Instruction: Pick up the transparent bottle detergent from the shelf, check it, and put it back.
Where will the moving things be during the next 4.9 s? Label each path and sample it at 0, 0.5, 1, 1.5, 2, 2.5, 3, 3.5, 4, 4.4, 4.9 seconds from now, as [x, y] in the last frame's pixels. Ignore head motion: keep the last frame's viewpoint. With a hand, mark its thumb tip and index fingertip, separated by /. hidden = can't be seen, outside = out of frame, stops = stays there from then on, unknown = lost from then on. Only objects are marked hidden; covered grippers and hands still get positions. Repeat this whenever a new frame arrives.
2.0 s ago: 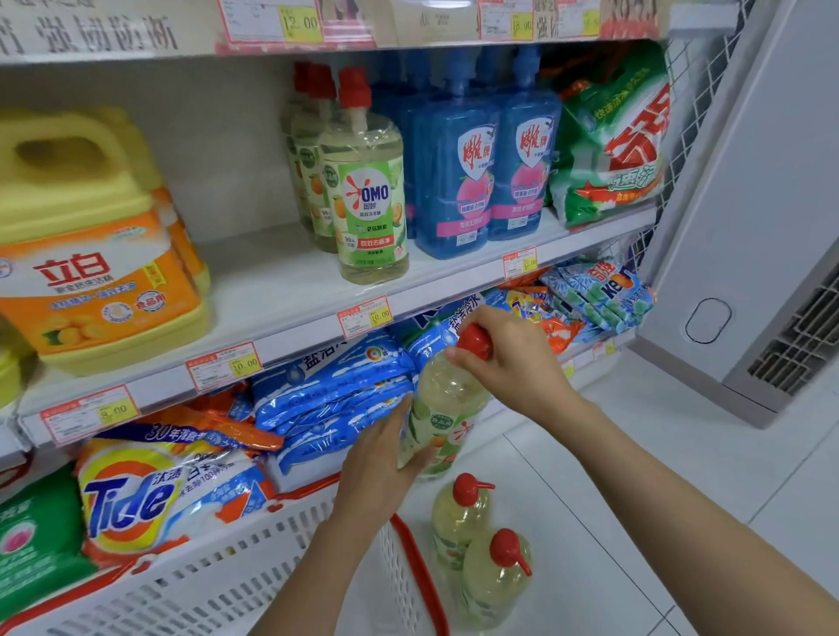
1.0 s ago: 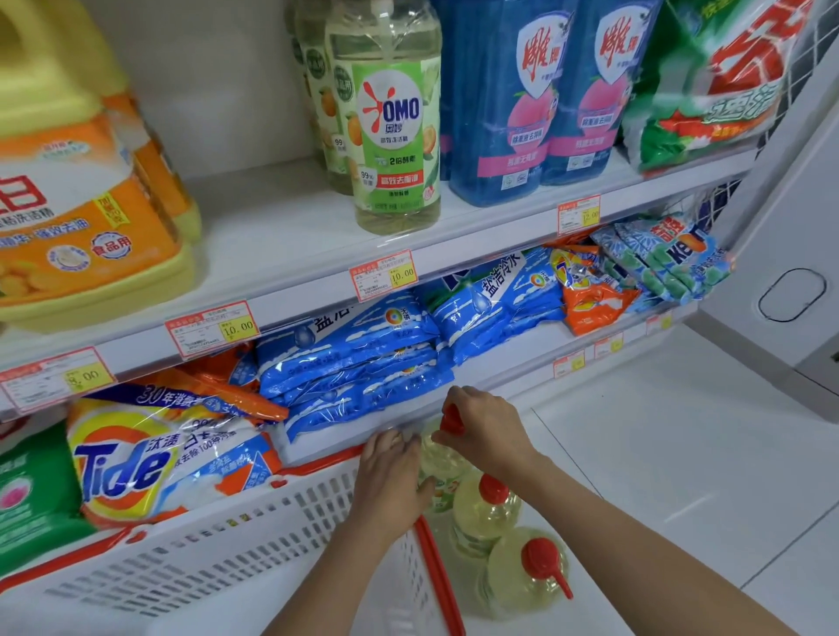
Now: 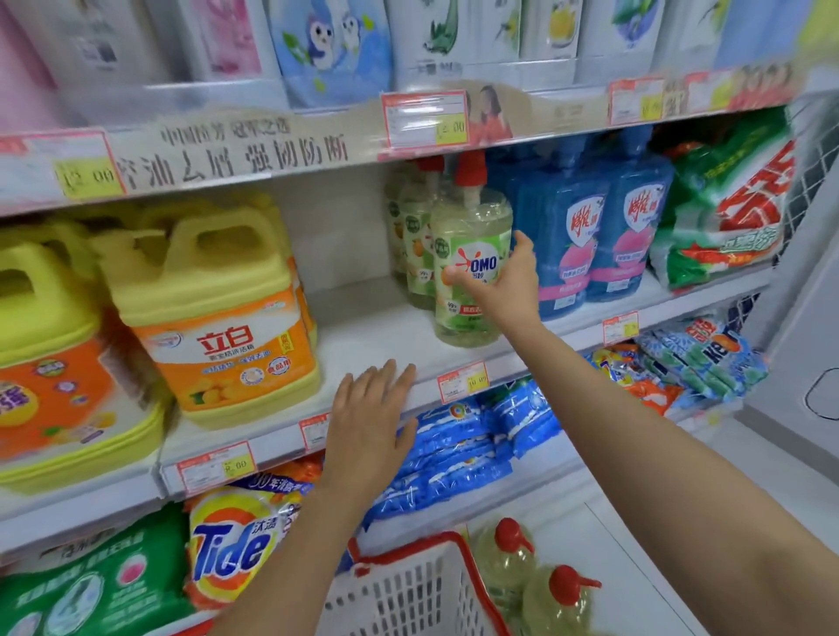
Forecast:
clear OMO detergent bottle with red pump: [469, 260] [475, 272] [508, 372] [531, 454] [540, 454] [539, 463] [530, 461] [562, 461] [573, 455] [615, 454] [683, 490]
left hand: [414, 408]/[411, 356] [413, 386]/[389, 341] [484, 441]/[442, 397] [488, 508]/[435, 456] [459, 455]/[443, 434] [550, 504]/[443, 394] [526, 507]/[471, 436] [509, 471]/[509, 474] [549, 542]/[493, 458] [599, 553]/[535, 467] [680, 518]/[621, 452]
right hand: [444, 270]/[509, 238] [473, 253]/[486, 272] [541, 334]/[518, 369] [617, 396]/[620, 403] [646, 386]/[612, 388] [555, 411]/[553, 410] [590, 391]/[544, 408] [575, 404]/[551, 394] [570, 405]/[577, 392] [594, 387]/[597, 382] [658, 461]/[667, 413]

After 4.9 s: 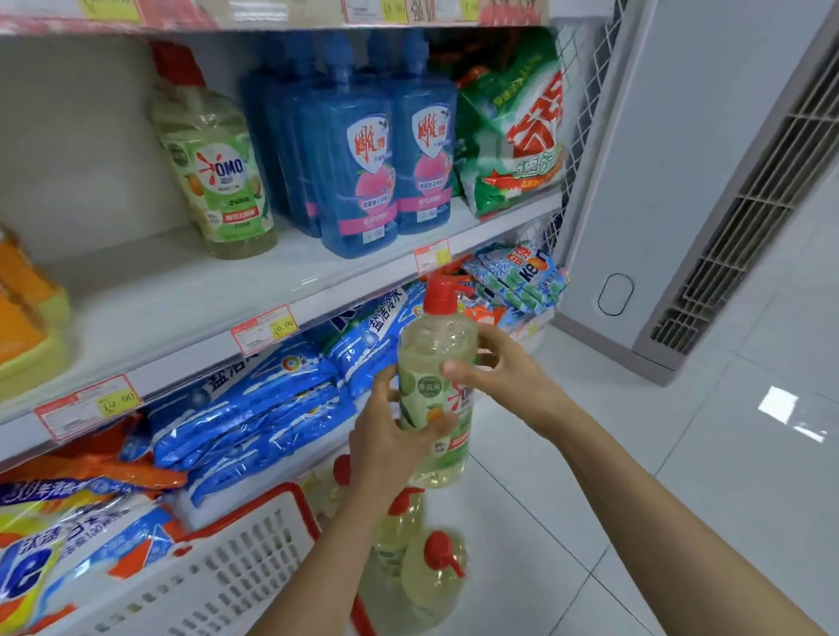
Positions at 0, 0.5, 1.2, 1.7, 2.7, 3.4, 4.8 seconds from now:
clear OMO detergent bottle with red pump: [437, 387] [489, 407] [483, 527] stops
clear OMO detergent bottle with red pump: [214, 164] [214, 164] [214, 164] [214, 164] [196, 196] [178, 259] [241, 404]
left hand: [462, 414]/[412, 368] [505, 456]/[468, 403] [448, 512]/[443, 485] [225, 338]/[219, 305] [194, 349]/[178, 301] [128, 307]/[88, 297] [136, 453]/[109, 402]
right hand: [430, 367]/[456, 325] [497, 362]/[505, 347] [480, 502]/[478, 480] [298, 315]/[300, 299] [171, 181]/[213, 200] [186, 236]/[198, 268] [314, 352]/[360, 312]

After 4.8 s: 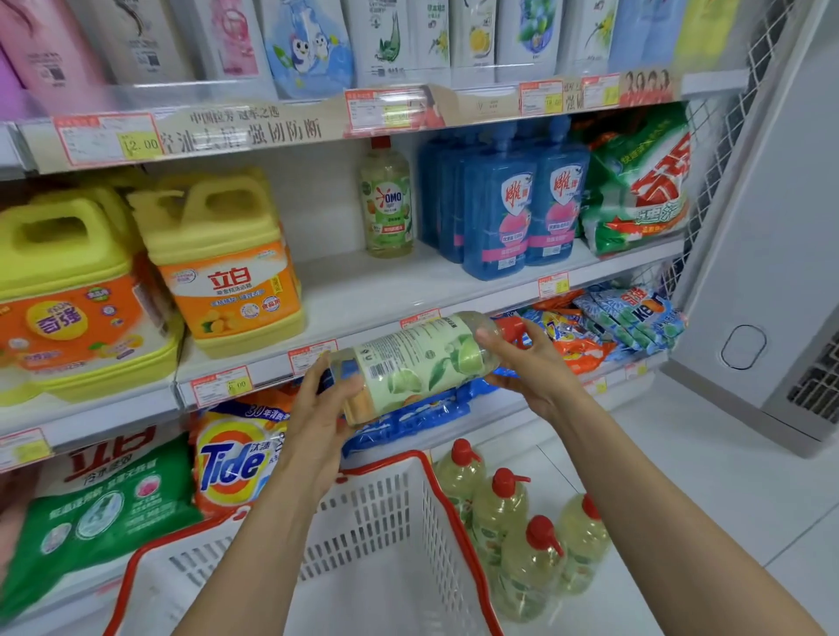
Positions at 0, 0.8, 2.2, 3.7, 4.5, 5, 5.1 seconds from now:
clear OMO detergent bottle with red pump: [419, 363] [436, 366] [482, 380] [550, 462] [559, 473] stops
left hand: [362, 379]/[342, 348] [454, 403]/[407, 310] [499, 405]/[463, 361] [478, 351]/[464, 296] [406, 300]/[396, 286] [387, 302]/[378, 295] [387, 301]/[377, 295]
right hand: [477, 332]/[502, 315] [463, 320]/[462, 349] [483, 344]/[505, 305] [548, 432]/[553, 420] [443, 276]/[442, 264] [381, 225]/[421, 205] [380, 226]/[416, 211]

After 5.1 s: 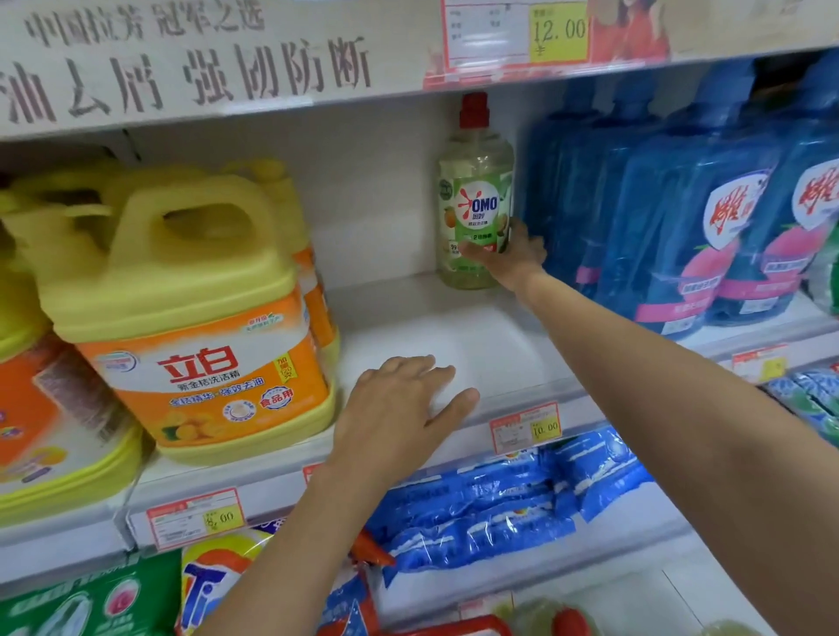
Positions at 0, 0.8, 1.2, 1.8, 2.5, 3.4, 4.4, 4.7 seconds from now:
clear OMO detergent bottle with red pump: [475, 201] [472, 259] [490, 279] [526, 562] [625, 619] outside [642, 624] outside
left hand: [472, 390]/[452, 362] [434, 349]/[405, 320] [438, 326]/[460, 351] [420, 630]/[385, 522] outside/[490, 608] outside/[490, 609] outside/[517, 591] outside/[502, 592]
right hand: [460, 244]/[514, 222] [460, 260]/[473, 283] [493, 265]/[474, 309] [793, 354]/[636, 418] [787, 480]/[761, 443] outside/[707, 437] [759, 572]/[651, 453] [693, 596]/[632, 499]

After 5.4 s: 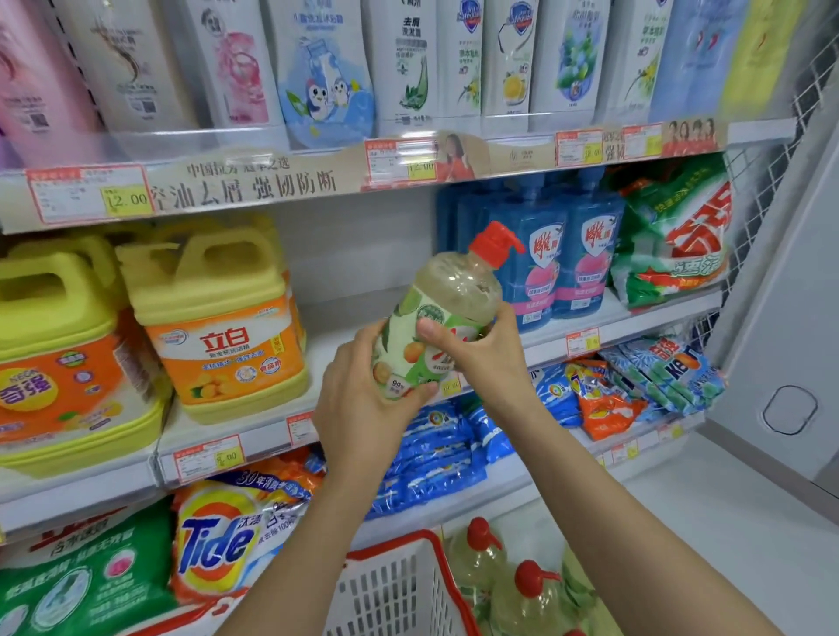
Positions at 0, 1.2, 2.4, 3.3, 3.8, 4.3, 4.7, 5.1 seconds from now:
clear OMO detergent bottle with red pump: [476, 560] [476, 560] [476, 532] [486, 494] [469, 457] [375, 348] [361, 305] [367, 294]
clear OMO detergent bottle with red pump: [577, 581] [577, 581] [577, 581] [586, 561] [564, 484] [502, 325] [466, 282] [445, 270]
clear OMO detergent bottle with red pump: [439, 321] [416, 255] stops
left hand: [441, 380]/[390, 321] [404, 373]/[396, 349] [490, 537]/[460, 462] [530, 503]/[484, 445] [513, 478]/[457, 409] [421, 368]/[339, 282] [398, 323]/[332, 251] [389, 295]/[339, 258]
right hand: [417, 326]/[461, 300] [394, 251]/[435, 219] [482, 498]/[491, 474] [591, 549]/[601, 527] [566, 451]/[579, 438] [541, 257]/[552, 251] [486, 241]/[500, 237] [460, 225]/[477, 218]

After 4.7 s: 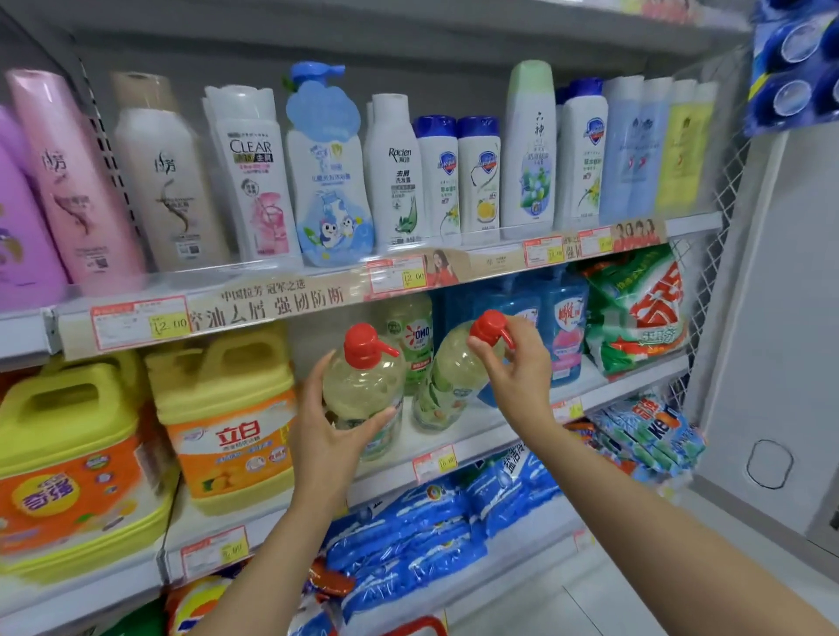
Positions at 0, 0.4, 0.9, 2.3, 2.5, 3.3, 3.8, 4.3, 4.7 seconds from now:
clear OMO detergent bottle with red pump: [364, 396] [368, 378] [370, 378] [353, 348] stops
clear OMO detergent bottle with red pump: outside outside outside outside outside outside [520, 607] [511, 606] [459, 493]
clear OMO detergent bottle with red pump: outside outside outside outside outside outside outside outside [601, 555]
clear OMO detergent bottle with red pump: [456, 371] [437, 355] [423, 357] [419, 350] stops
left hand: [399, 414]/[340, 353] [388, 383]/[342, 349] [383, 363]/[347, 344] [382, 389]/[363, 346] [433, 442]/[431, 423] outside/[507, 621] [566, 634]/[507, 567] [560, 635]/[496, 560] [507, 530]/[435, 459]
right hand: [472, 336]/[483, 331] [448, 317]/[462, 309] [415, 314]/[433, 296] [413, 384]/[449, 328] [476, 410]/[478, 385] outside/[536, 625] [641, 609]/[615, 580] outside [624, 523]/[622, 494]

